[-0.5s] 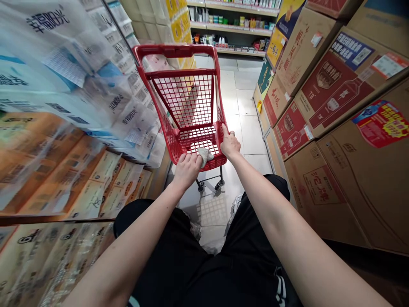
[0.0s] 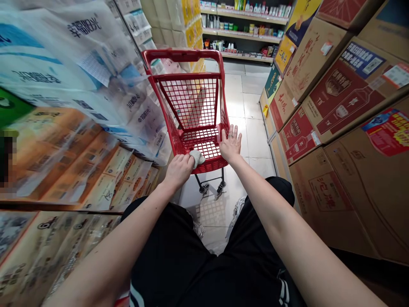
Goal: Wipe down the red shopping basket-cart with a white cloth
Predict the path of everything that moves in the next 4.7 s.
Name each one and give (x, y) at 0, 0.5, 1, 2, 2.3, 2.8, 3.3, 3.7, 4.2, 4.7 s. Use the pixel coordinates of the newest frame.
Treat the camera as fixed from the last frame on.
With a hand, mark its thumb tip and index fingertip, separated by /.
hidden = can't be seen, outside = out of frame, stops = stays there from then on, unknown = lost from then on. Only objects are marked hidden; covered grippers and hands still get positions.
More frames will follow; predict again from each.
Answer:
red shopping cart: (193, 113) (202, 111) (204, 112) stops
white cloth: (196, 158) (205, 155) (202, 158) (209, 162) (206, 160) (202, 159) (212, 161) (219, 164) (218, 159) (218, 159)
left hand: (191, 163)/(193, 163) (201, 160)/(202, 159) (194, 163)/(201, 159) (202, 166)/(208, 163) (198, 166)/(207, 159) (197, 163)/(204, 157) (206, 164)/(210, 164) (214, 166)/(214, 167) (224, 161)/(215, 166) (223, 159)/(214, 165)
right hand: (224, 140)/(224, 128) (212, 145)/(217, 150) (218, 149)/(223, 150) (227, 148)/(230, 150) (226, 148)/(228, 150) (225, 147)/(227, 150) (231, 149)/(233, 150) (237, 151)/(238, 150) (237, 146)/(237, 149) (234, 147)/(235, 149)

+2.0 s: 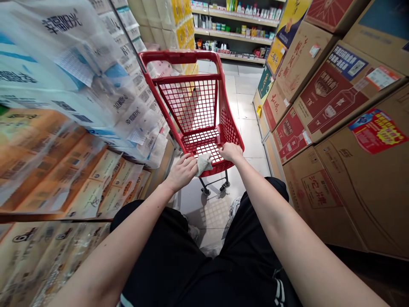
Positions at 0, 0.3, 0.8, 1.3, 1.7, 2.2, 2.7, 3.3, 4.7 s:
white cloth: (203, 164) (199, 163) (195, 161) (205, 163) (212, 166) (211, 161) (211, 161) (205, 161) (213, 158)
left hand: (195, 168)/(201, 166) (191, 169)/(200, 161) (189, 165)/(197, 160) (199, 166)/(203, 166) (207, 168)/(208, 169) (217, 163)/(208, 168) (216, 161)/(207, 167) (205, 170)/(204, 165) (218, 163)/(212, 164)
right hand: (221, 150)/(223, 151) (220, 149)/(222, 151) (218, 149)/(221, 151) (225, 150)/(226, 151) (230, 152)/(232, 151) (230, 147)/(231, 150) (228, 148)/(229, 151) (227, 148)/(229, 151) (236, 147)/(236, 151)

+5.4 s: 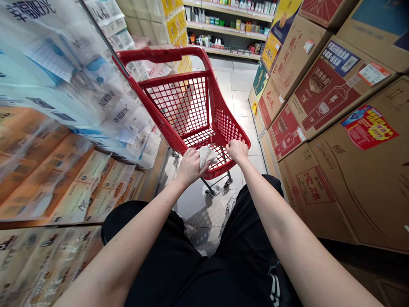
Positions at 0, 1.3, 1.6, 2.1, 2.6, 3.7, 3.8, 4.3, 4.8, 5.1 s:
white cloth: (206, 157) (205, 158) (206, 156) (211, 159) (212, 157) (195, 148) (199, 150) (216, 160) (218, 163) (219, 163)
left hand: (209, 163)/(206, 163) (209, 164)/(206, 163) (211, 161)/(205, 163) (216, 160)/(209, 165) (218, 155)/(206, 163) (196, 154)/(197, 148) (202, 155)/(200, 152) (215, 170)/(218, 160) (209, 161)/(216, 159) (211, 160)/(216, 157)
right hand: (230, 145)/(230, 149) (229, 144)/(229, 149) (229, 146)/(229, 150) (230, 146)/(230, 150) (229, 147)/(229, 150) (228, 144)/(228, 149) (229, 143)/(229, 148) (241, 143)/(240, 147) stops

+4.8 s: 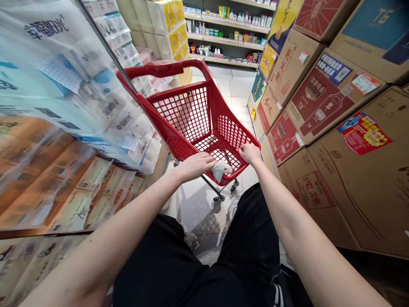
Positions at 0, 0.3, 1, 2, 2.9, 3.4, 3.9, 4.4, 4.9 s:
red shopping cart: (195, 124) (195, 123) (193, 123) (187, 126) (178, 129) (181, 131) (183, 130) (185, 130) (195, 131)
white cloth: (220, 169) (221, 170) (219, 160) (211, 148) (196, 149) (185, 146) (200, 147) (176, 142) (188, 143)
left hand: (211, 167)/(218, 165) (212, 166)/(217, 163) (211, 158)/(215, 155) (204, 146)/(206, 144) (185, 148)/(190, 148) (177, 146)/(179, 146) (191, 146)/(192, 146) (166, 141)/(169, 138) (177, 140)/(178, 140)
right hand: (241, 149)/(241, 153) (241, 148)/(241, 152) (236, 152)/(236, 156) (235, 145)/(235, 153) (233, 146)/(235, 155) (236, 145)/(237, 152) (229, 142)/(230, 150) (232, 141)/(234, 149) (237, 140)/(238, 147)

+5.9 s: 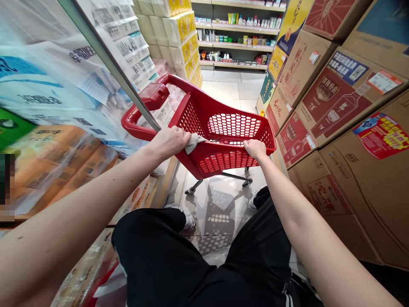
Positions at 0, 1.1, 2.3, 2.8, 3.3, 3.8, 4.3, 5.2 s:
white cloth: (194, 142) (202, 148) (209, 146) (212, 150) (214, 148) (221, 148) (229, 148) (200, 147)
left hand: (185, 138)/(184, 142) (191, 147)/(195, 148) (207, 144)/(198, 146) (208, 150)/(201, 149) (205, 145)/(205, 147) (214, 144)/(213, 146) (222, 147)/(222, 146) (186, 146)/(196, 139)
right hand: (246, 142)/(247, 148) (246, 143)/(247, 151) (237, 142)/(239, 150) (238, 143)/(240, 150) (235, 141)/(241, 152) (242, 140)/(246, 150) (239, 140)/(244, 149) (238, 140)/(243, 148)

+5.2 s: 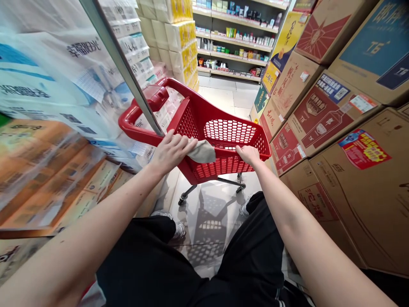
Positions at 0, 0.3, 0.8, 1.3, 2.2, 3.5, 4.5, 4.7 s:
red shopping cart: (202, 136) (203, 135) (204, 138) (207, 138) (207, 137) (214, 136) stops
white cloth: (202, 152) (195, 153) (202, 157) (207, 154) (181, 155) (192, 154) (202, 156) (207, 151)
left hand: (188, 150)/(198, 143) (184, 149)/(192, 141) (190, 145)/(191, 148) (197, 149)/(202, 145) (166, 146)/(167, 140) (182, 146)/(187, 137) (190, 146)/(192, 140) (195, 144)/(194, 142)
right hand: (238, 146)/(241, 155) (239, 146)/(242, 155) (241, 147)/(244, 157) (232, 143)/(235, 154) (234, 144)/(236, 155) (232, 139)/(231, 147) (225, 136)/(224, 147) (227, 136)/(226, 147)

